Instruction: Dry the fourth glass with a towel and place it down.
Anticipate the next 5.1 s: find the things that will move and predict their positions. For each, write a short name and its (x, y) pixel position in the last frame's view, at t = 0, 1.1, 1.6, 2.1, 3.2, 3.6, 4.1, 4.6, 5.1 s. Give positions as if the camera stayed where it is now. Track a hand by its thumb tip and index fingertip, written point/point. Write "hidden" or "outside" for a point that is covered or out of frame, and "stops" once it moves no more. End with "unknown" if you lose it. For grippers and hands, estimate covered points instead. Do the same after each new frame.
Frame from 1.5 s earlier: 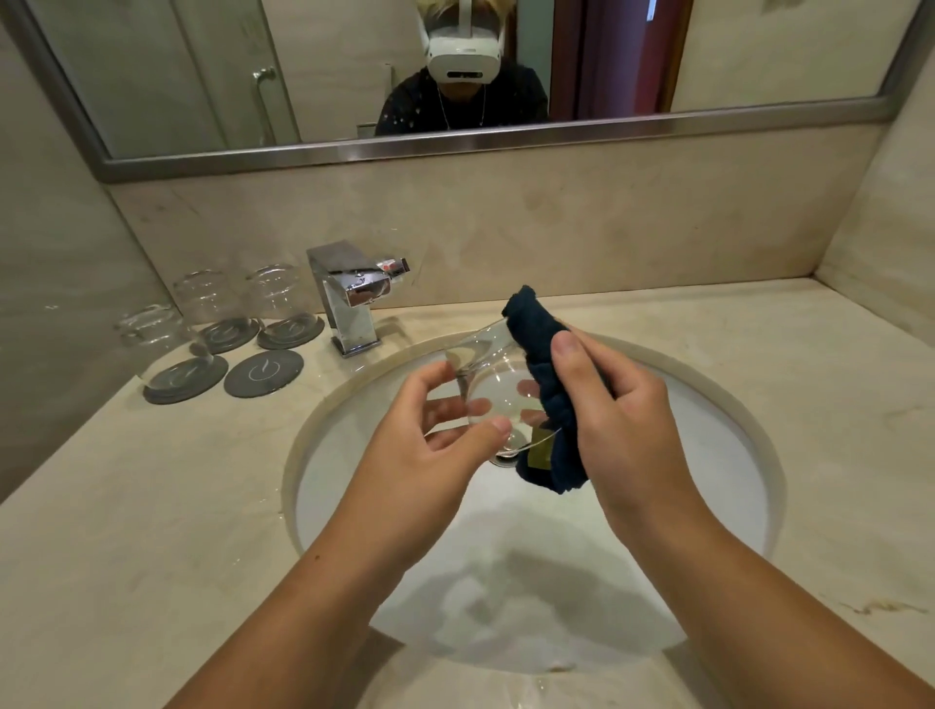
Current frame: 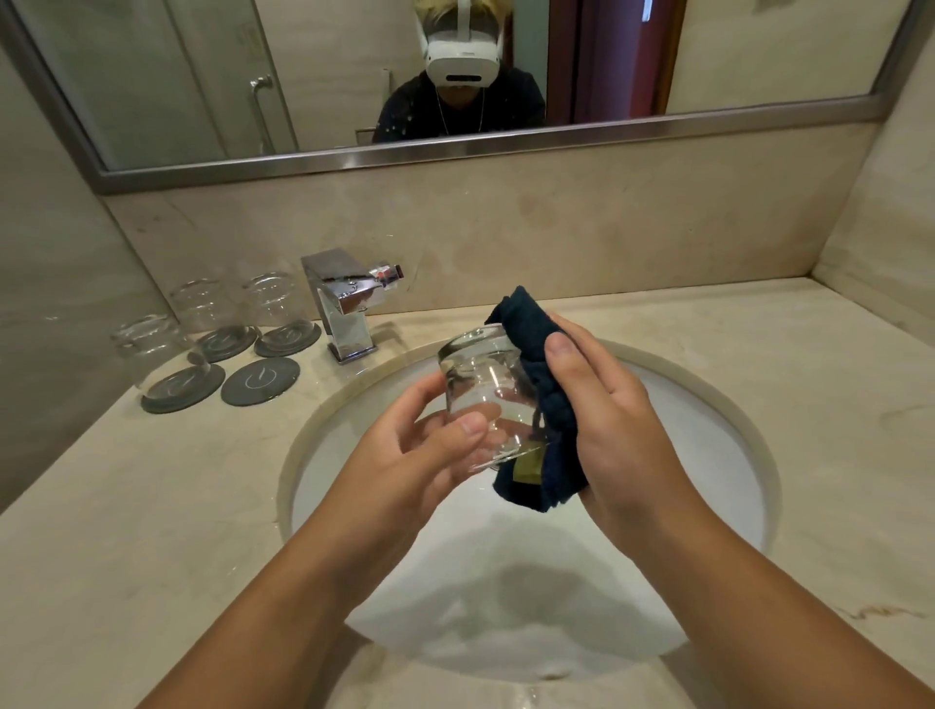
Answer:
clear drinking glass: (494, 395) (495, 389) (477, 401) (520, 396) (480, 401) (508, 387) (480, 404) (495, 386) (483, 372)
dark blue towel: (545, 402) (546, 414) (523, 405) (562, 426) (532, 411) (553, 417) (514, 374) (548, 413) (538, 407)
left hand: (488, 431)/(480, 382) (503, 428)/(458, 358) (504, 426)/(455, 355) (507, 417)/(485, 347) (492, 389)/(453, 359) (467, 402)/(487, 378) (516, 427)/(475, 372) (496, 396)/(491, 353) (494, 405)/(497, 372)
right hand: (543, 338)/(515, 314) (547, 348)/(520, 309) (524, 361)/(494, 314) (555, 348)/(527, 308) (544, 351)/(519, 302) (562, 341)/(530, 299) (524, 367)/(498, 311) (564, 342)/(540, 297) (558, 342)/(526, 295)

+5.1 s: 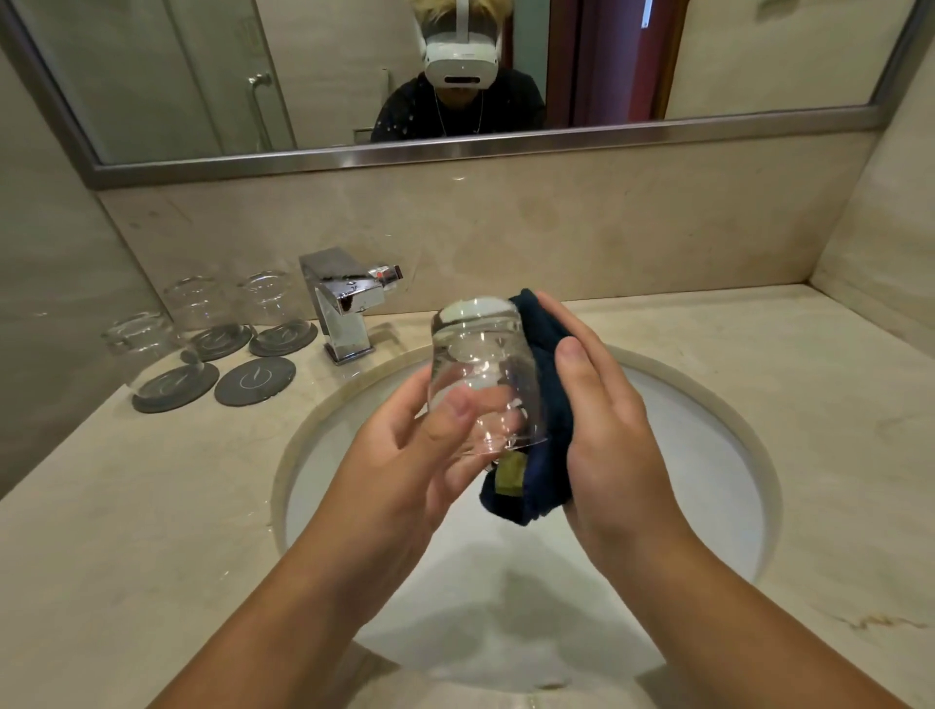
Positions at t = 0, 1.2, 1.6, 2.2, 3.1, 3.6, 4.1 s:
clear drinking glass: (485, 376) (486, 422) (485, 418) (433, 398) (414, 399) (411, 399) (428, 409)
dark blue towel: (541, 412) (537, 435) (534, 420) (572, 422) (480, 418) (483, 412) (502, 434)
left hand: (497, 410)/(499, 375) (470, 442)/(506, 365) (503, 428)/(488, 365) (427, 364)/(432, 357) (409, 366)/(421, 372) (407, 361)/(441, 359) (420, 370)/(438, 366)
right hand: (561, 346)/(530, 298) (549, 353)/(514, 323) (544, 349)/(528, 295) (585, 358)/(525, 378) (480, 448)/(435, 402) (508, 438)/(458, 377) (516, 469)/(470, 416)

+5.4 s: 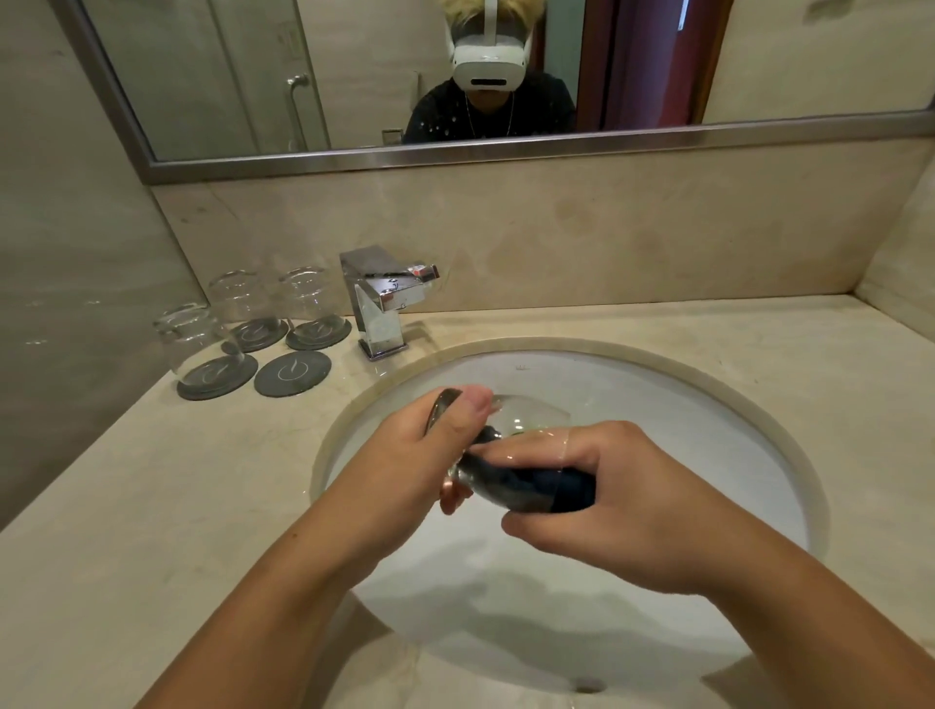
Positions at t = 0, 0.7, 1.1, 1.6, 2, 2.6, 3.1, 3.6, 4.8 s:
clear drinking glass: (505, 449) (508, 431) (519, 439) (511, 442) (527, 436) (527, 438) (512, 435) (518, 422) (527, 432)
dark blue towel: (541, 487) (546, 470) (564, 468) (546, 475) (570, 454) (573, 460) (551, 470) (561, 457) (582, 455)
left hand: (486, 387)/(507, 412) (460, 378)/(499, 396) (494, 439)/(497, 378) (475, 404)/(499, 413) (501, 478)/(508, 385) (510, 474)/(508, 384) (486, 417)/(503, 404) (501, 462)/(491, 356) (500, 456)/(505, 366)
right hand: (525, 517)/(461, 469) (511, 503)/(482, 450) (493, 514)/(481, 443) (505, 511)/(476, 450) (527, 480)/(497, 435) (515, 488)/(493, 450) (500, 510)/(482, 459) (505, 493)/(498, 444) (520, 509)/(498, 450)

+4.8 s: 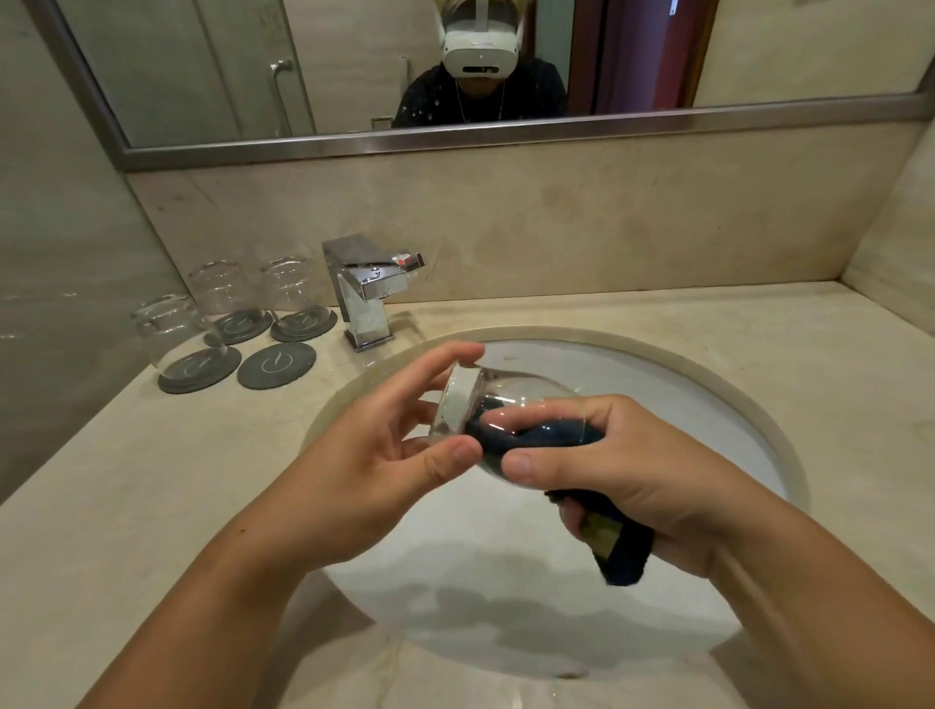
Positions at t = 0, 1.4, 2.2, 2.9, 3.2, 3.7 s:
clear drinking glass: (507, 421) (382, 394) (268, 332) stops
dark blue towel: (561, 443) (550, 402) (507, 431) stops
left hand: (479, 445)/(485, 354) (388, 357)/(346, 311) (282, 302)/(247, 275) (274, 306)/(250, 284) (274, 308)/(251, 284) (276, 318)/(249, 292)
right hand: (498, 498)/(477, 439) (537, 402)/(518, 359) (501, 435)/(476, 415) stops

